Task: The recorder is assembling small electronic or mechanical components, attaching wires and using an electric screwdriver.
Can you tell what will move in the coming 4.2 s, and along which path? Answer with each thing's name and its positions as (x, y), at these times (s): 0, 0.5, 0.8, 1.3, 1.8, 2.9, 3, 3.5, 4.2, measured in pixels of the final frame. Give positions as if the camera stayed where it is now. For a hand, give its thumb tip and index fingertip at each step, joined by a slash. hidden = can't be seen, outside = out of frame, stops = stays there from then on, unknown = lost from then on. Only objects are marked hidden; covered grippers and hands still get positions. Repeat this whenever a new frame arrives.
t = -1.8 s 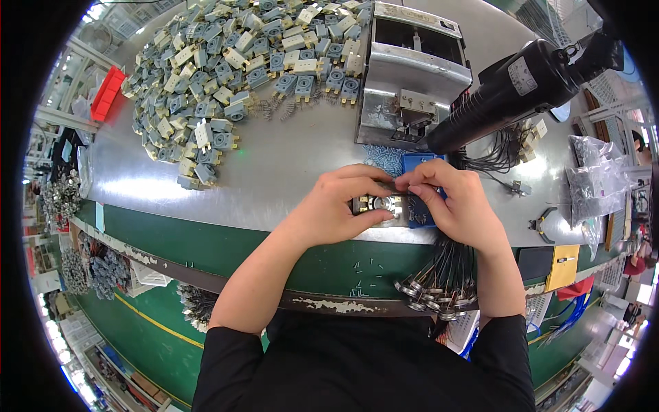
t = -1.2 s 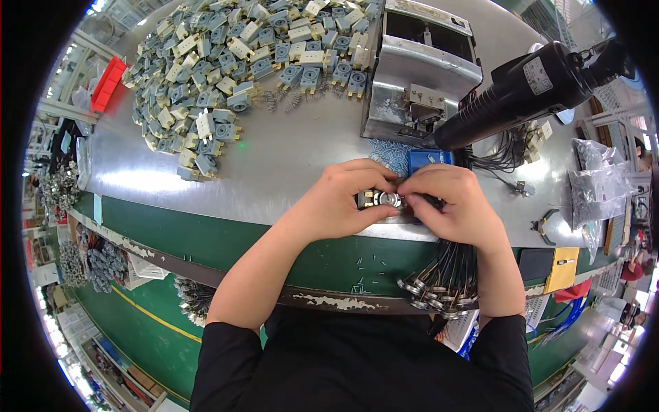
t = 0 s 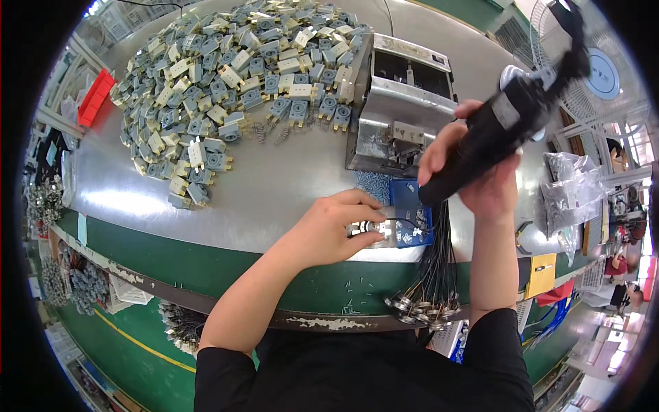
black electric screwdriver: (486, 136) (497, 93) (488, 91) (482, 98) (488, 168) (483, 210) (485, 205) (505, 118) (489, 101)
right hand: (532, 159)/(446, 95) (554, 108)/(486, 42) (539, 103)/(474, 45) (525, 116)/(460, 54) (539, 207)/(450, 104) (510, 280)/(437, 182) (509, 276)/(438, 182) (564, 150)/(504, 64) (538, 116)/(479, 50)

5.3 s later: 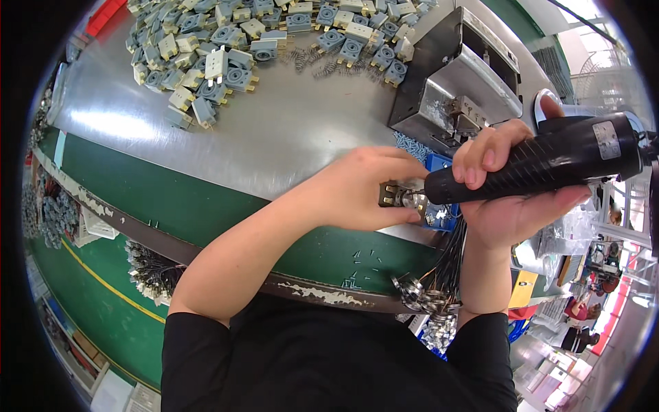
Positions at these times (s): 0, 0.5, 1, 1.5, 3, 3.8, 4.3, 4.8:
black electric screwdriver: (535, 163) (543, 169) (536, 166) (530, 172) (541, 159) (571, 156) stops
thermostat assembly with black wire: (402, 196) (397, 188) (402, 198) (399, 196) (401, 201) (386, 188) (379, 203) (401, 216)
left hand: (413, 217)/(422, 184) (408, 206)/(408, 194) (408, 218)/(409, 193) (408, 216)/(403, 194) (405, 210)/(419, 192) (387, 198)/(390, 182) (383, 210)/(386, 197) (402, 222)/(410, 210)
right hand: (599, 207)/(537, 83) (604, 230)/(558, 85) (592, 214)/(533, 86) (581, 222)/(516, 91) (582, 226)/(563, 129) (499, 287)/(509, 281) (485, 289)/(501, 287) (499, 295)/(510, 295)

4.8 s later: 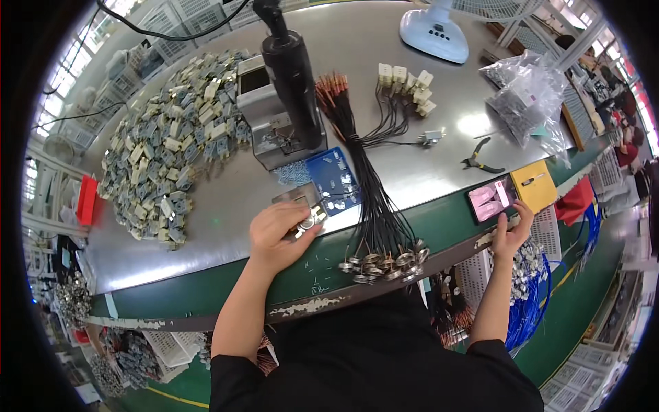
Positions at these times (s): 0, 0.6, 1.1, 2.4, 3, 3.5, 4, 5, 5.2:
thermostat assembly with black wire: (306, 221) (367, 57) (384, 69) hidden hidden hidden hidden hidden hidden
round metal cap with black wire: hidden hidden hidden (351, 266) (330, 261) (357, 269) (341, 217) (261, 216) (272, 209)
left hand: (315, 225)/(306, 214) (390, 60)/(371, 38) (381, 53)/(365, 34) (347, 276)/(347, 255) (332, 264)/(330, 256) (354, 286)/(350, 270) (352, 259)/(327, 225) (267, 220)/(267, 217) (277, 214)/(286, 201)
right hand: (503, 214)/(515, 204) (501, 216)/(507, 207) (497, 214)/(503, 203) (518, 195)/(517, 196) (389, 160)/(390, 162) (364, 178)/(378, 180) (358, 153)/(350, 159) (296, 209)/(287, 202) (303, 202)/(294, 198)

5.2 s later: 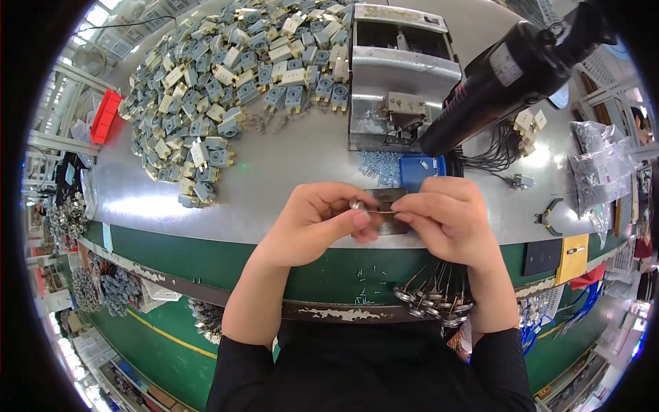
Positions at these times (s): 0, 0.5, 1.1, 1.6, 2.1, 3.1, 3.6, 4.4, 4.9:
round metal cap with black wire: (358, 207) (380, 229) (369, 251) (382, 227) (381, 195) (374, 204) (381, 228) (385, 217) (380, 225)
left hand: (363, 216)/(373, 199) (376, 232)/(400, 218) (373, 286)/(369, 244) (391, 247)/(372, 228) (368, 200)/(371, 192) (377, 208)/(386, 195) (374, 219)/(389, 241) (380, 215)/(397, 218) (222, 198)/(203, 180)
right hand: (402, 215)/(398, 209) (410, 223)/(409, 215) (390, 248)/(399, 243) (396, 221)/(398, 216) (406, 227)/(388, 192) (408, 220)/(382, 198) (405, 228)/(378, 211) (409, 221)/(385, 180) (429, 209)/(429, 203)

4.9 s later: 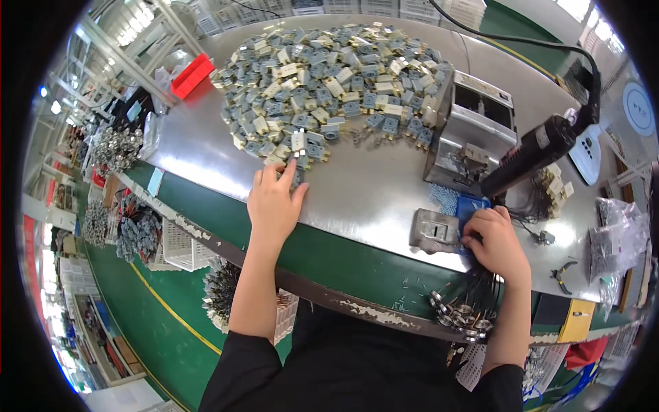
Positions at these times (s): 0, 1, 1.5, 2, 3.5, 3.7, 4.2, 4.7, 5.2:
round metal cap with black wire: (429, 245) (417, 250) (425, 254) (491, 248) (501, 241) (504, 244) (461, 254) (481, 223) (444, 217)
gray and cream switch block: (295, 177) (411, 186) (413, 205) (387, 200) (445, 226) stops
left hand: (303, 185)/(291, 164) (411, 200)/(413, 171) (415, 225)/(420, 187) (388, 175)/(384, 186) (433, 204)/(432, 200) (432, 205)/(429, 196) (418, 195)/(425, 189) (431, 236)/(438, 228) (434, 234)/(440, 206)
right hand: (471, 241)/(472, 235) (465, 246)/(469, 240) (476, 234)/(478, 230) (488, 219)/(496, 221) (491, 223)/(495, 212) (492, 222)/(496, 213) (479, 257)/(473, 248) (488, 232)/(487, 220) (462, 225)/(457, 217)

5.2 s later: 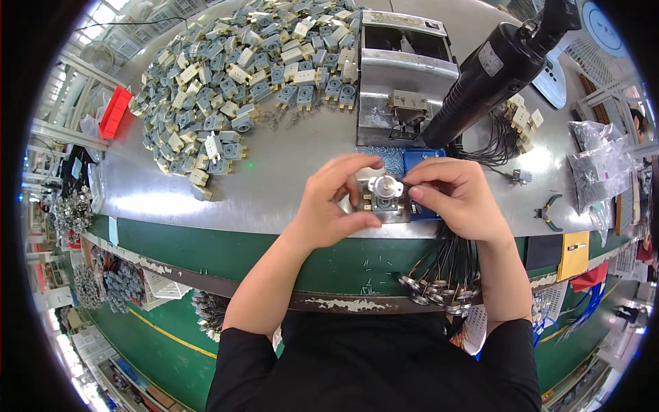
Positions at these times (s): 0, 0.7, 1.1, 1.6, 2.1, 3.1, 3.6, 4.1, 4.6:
round metal cap with black wire: (386, 187) (386, 200) stops
left hand: (382, 209)/(380, 175) (387, 211)/(385, 189) (388, 215)/(387, 193) (387, 217)/(389, 196) (382, 214)/(381, 195) (387, 211)/(387, 187) stops
right hand: (412, 193)/(403, 183) (411, 195)/(406, 189) (410, 201)/(405, 195) (415, 200)/(405, 194) (406, 194)/(390, 178) (404, 191)/(397, 176) (403, 193)/(398, 185) (402, 186)/(396, 177) (401, 188)/(394, 177)

